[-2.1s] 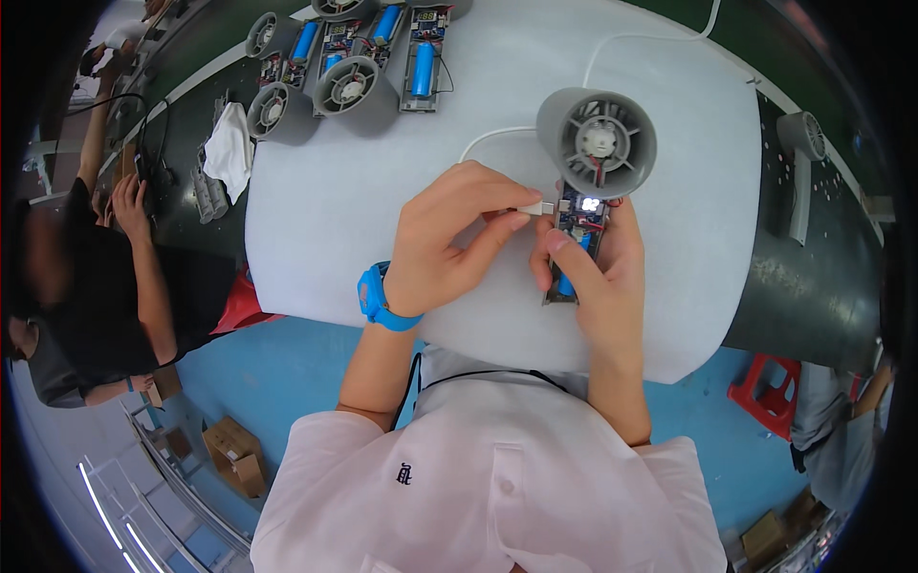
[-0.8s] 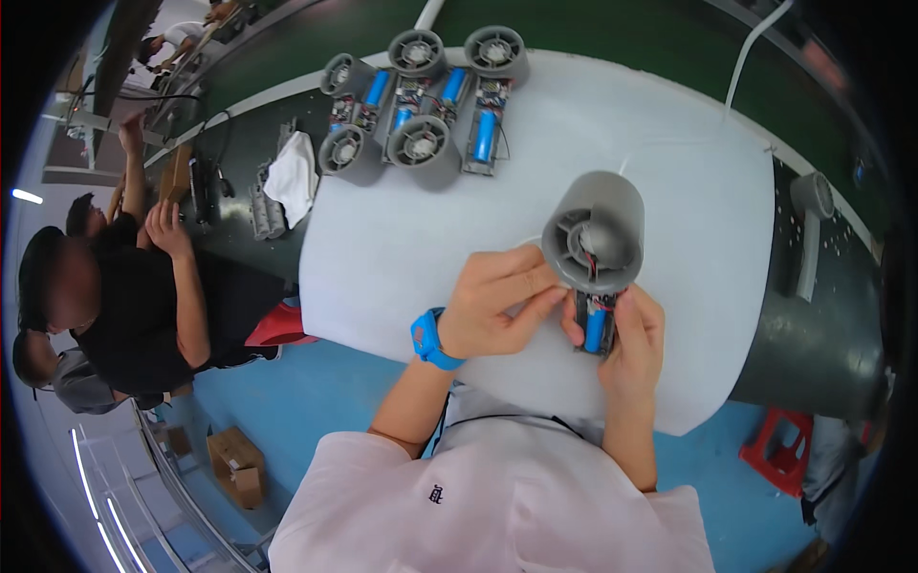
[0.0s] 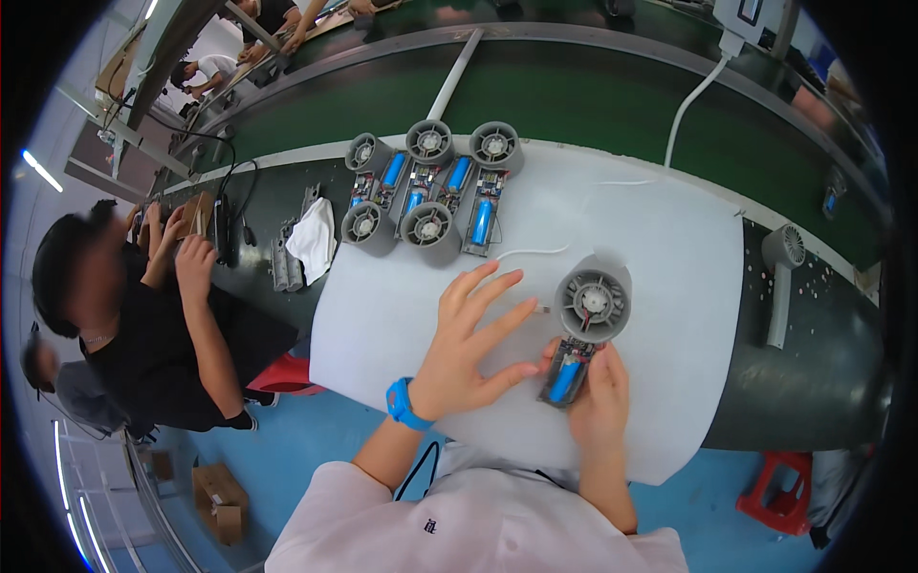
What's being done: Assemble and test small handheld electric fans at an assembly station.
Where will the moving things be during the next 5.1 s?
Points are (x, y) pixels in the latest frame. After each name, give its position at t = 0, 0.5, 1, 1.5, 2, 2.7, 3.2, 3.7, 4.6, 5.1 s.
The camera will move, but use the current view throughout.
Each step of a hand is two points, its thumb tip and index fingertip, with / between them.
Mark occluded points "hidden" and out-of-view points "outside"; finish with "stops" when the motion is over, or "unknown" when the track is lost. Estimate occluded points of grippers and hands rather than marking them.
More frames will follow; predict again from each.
grey handheld fan with exposed blue battery: (585, 327) (478, 160) (399, 85) (302, 141) stops
grey handheld fan with exposed blue battery: (833, 193) (833, 193) (833, 193) (833, 193) (806, 178) (775, 328) (668, 316) (627, 326) (721, 464) (748, 364)
white USB charging cable: (552, 252) (552, 252) (552, 252) (552, 252) (552, 252) (588, 270) (585, 259) (583, 261) (572, 259) (568, 255)
left hand: (525, 359)/(541, 303) (458, 221)/(450, 169) (406, 94)/(393, 86) (477, 195)/(508, 154) (516, 347)/(563, 318) (548, 333)/(563, 322) (552, 328)/(563, 320) stops
right hand: (602, 349)/(564, 328) (583, 359)/(548, 328) (572, 364)/(546, 347) (817, 219)/(814, 212) (799, 184)/(804, 193) (743, 375)/(733, 318) (627, 335)/(656, 312) (600, 350)/(623, 325) (742, 521)/(765, 431) (761, 499)/(787, 464)

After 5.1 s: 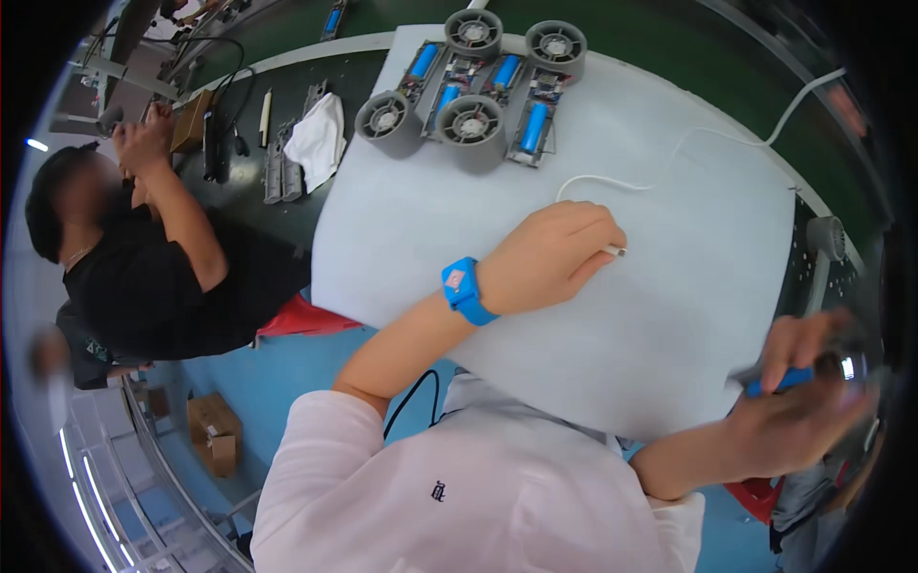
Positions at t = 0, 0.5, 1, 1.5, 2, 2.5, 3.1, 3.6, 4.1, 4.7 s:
grey handheld fan with exposed blue battery: (839, 372) (822, 424) (804, 499) (706, 250) (651, 243) (642, 241) (664, 242) (666, 243) (649, 240) (645, 241)
white USB charging cable: (641, 188) (635, 188) (639, 185) (632, 189) (609, 185) (601, 188) (615, 193) (614, 189) (602, 186) (600, 187)
left hand: (605, 263)/(617, 252) (606, 258)/(613, 242) (602, 254)/(609, 242) (597, 250)/(602, 235) (597, 253)/(605, 243) (595, 257)/(607, 243) (591, 259)/(625, 236) (592, 258)/(620, 240) (593, 256)/(612, 241) (595, 256)/(610, 242)
right hand: (799, 499)/(820, 469) (808, 486)/(812, 445) (811, 525)/(827, 454) (675, 274)/(677, 243) (615, 271)/(621, 236) (609, 269)/(613, 241) (682, 264)/(632, 237) (685, 266)/(634, 253) (671, 260)/(620, 250) (668, 260)/(617, 249)

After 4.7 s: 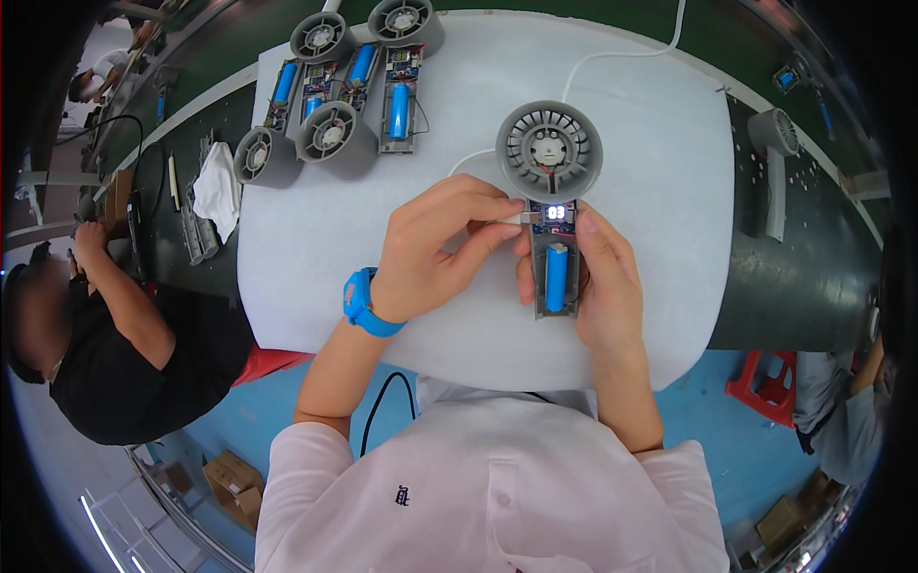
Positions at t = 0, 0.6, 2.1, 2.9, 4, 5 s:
grey handheld fan with exposed blue battery: (552, 196) (549, 190) (554, 192) (597, 186) (552, 174) outside
grey handheld fan with exposed blue battery: (787, 76) (787, 76) (787, 76) (787, 76) (787, 76) outside
white USB charging cable: (488, 150) (485, 155) (491, 157) (508, 145) (543, 130) (543, 130)
left hand: (505, 227)/(516, 207) (511, 231)/(510, 208) (513, 235)/(516, 211) (503, 232)/(521, 183) (537, 261)/(522, 178) (291, 22)/(279, 8)
right hand: (590, 208)/(530, 211) (587, 207)/(526, 215) (595, 209)/(528, 216) (624, 203)/(568, 218) (564, 263)/(543, 183) (666, 4)/(700, 28)

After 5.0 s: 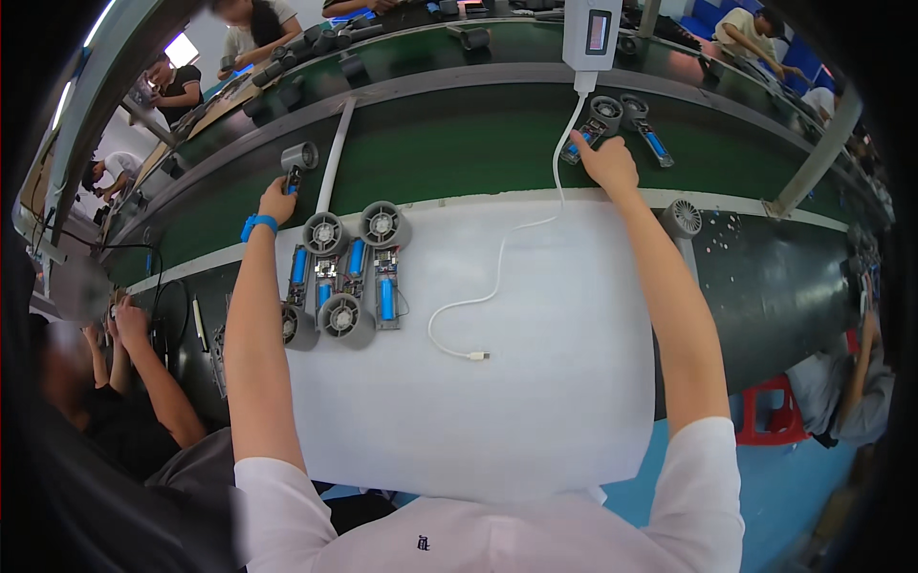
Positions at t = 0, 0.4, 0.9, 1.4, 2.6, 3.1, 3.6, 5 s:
grey handheld fan with exposed blue battery: (296, 169) (196, 229) stops
grey handheld fan with exposed blue battery: (595, 126) (594, 131) (630, 308) (546, 355) (735, 501) (615, 515) (540, 342) (353, 159)
white USB charging cable: (491, 295) (491, 295) (484, 295) (496, 292) (501, 288) (496, 293) (494, 294) (498, 313)
left hand: (297, 190)/(286, 173) (348, 210)/(350, 181) (461, 358)/(473, 343) (492, 354)/(492, 342) (490, 357)/(487, 349) (488, 361)/(485, 353) (484, 356)/(483, 347) (500, 375)/(513, 360)
right hand: (583, 143)/(616, 150) (579, 143)/(599, 146) (602, 319)/(617, 286) (538, 361)/(541, 328) (768, 549)/(772, 483) (690, 413)/(711, 387) (530, 353)/(537, 323) (361, 164)/(363, 175)

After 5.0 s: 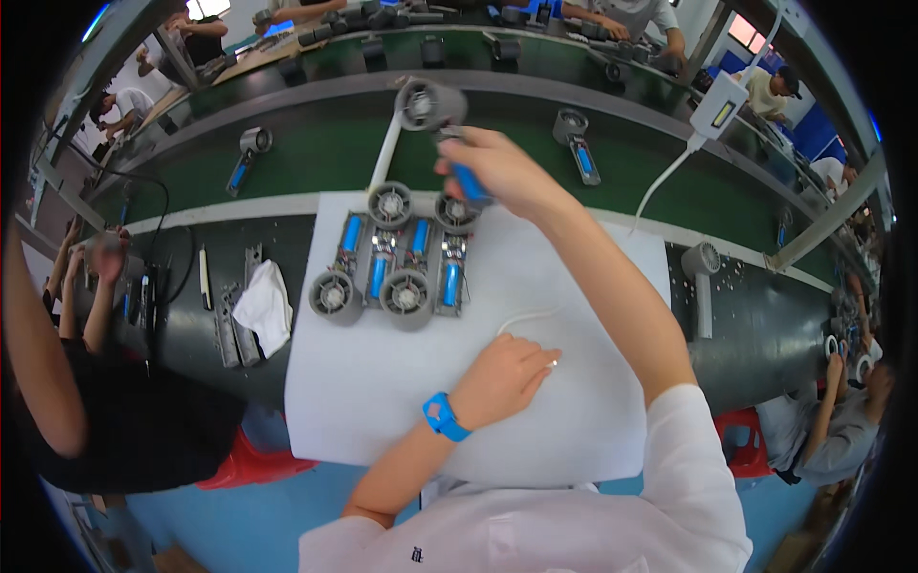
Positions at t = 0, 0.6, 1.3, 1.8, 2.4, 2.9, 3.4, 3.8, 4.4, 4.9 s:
grey handheld fan with exposed blue battery: (445, 136) (308, 156) stops
grey handheld fan with exposed blue battery: (578, 143) (578, 143) (578, 197) (633, 297) (624, 303) (755, 384) (755, 445) (758, 425) (600, 318) (575, 337)
white USB charging cable: (542, 314) (540, 316) (519, 306) (544, 305) (544, 307) (545, 305) (543, 302) (540, 304) (542, 298) (533, 303)
left hand: (544, 372)/(558, 359) (538, 371)/(551, 358) (531, 363)/(543, 353) (533, 359)/(543, 348) (533, 362)/(545, 349) (538, 360)/(550, 344) (536, 358)/(538, 351) (533, 362)/(537, 352) (527, 354)/(533, 344) (535, 360)/(543, 350)
right hand: (444, 144)/(438, 155) (487, 107)/(506, 101) (566, 240)/(596, 211) (609, 308)/(604, 300) (601, 314)/(594, 301) (773, 456)/(784, 389) (755, 370)/(776, 347) (776, 383)/(786, 364) (578, 341)/(579, 320) (552, 365)/(550, 339)

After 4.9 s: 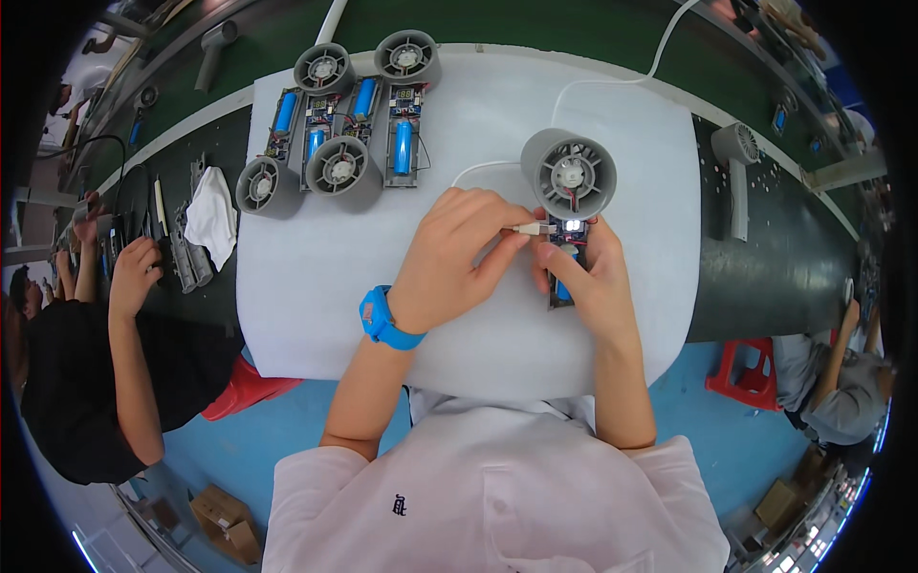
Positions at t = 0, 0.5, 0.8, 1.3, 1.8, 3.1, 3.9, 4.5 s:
grey handheld fan with exposed blue battery: (569, 211) (567, 204) (573, 207) outside (312, 5) outside stops
grey handheld fan with exposed blue battery: (782, 112) (782, 112) (782, 112) (782, 112) (782, 112) (764, 89) (656, 183) (650, 189)
white USB charging cable: (509, 163) (509, 166) (503, 184) (544, 182) (517, 197) (534, 172) (518, 175) (530, 169)
left hand: (516, 240)/(525, 227) (516, 238)/(528, 220) (527, 254)/(545, 235) (530, 267)/(555, 241) (517, 274)/(537, 253) (512, 253)/(532, 237) (504, 244)/(523, 227) (502, 244)/(520, 226)
right hand: (540, 247)/(539, 213) (579, 226)/(537, 207) (615, 238)/(553, 234) (409, 8)/(403, 16) (287, 31)/(317, 12) (752, 96)/(775, 106) (646, 196)/(636, 163) (630, 203)/(637, 170)

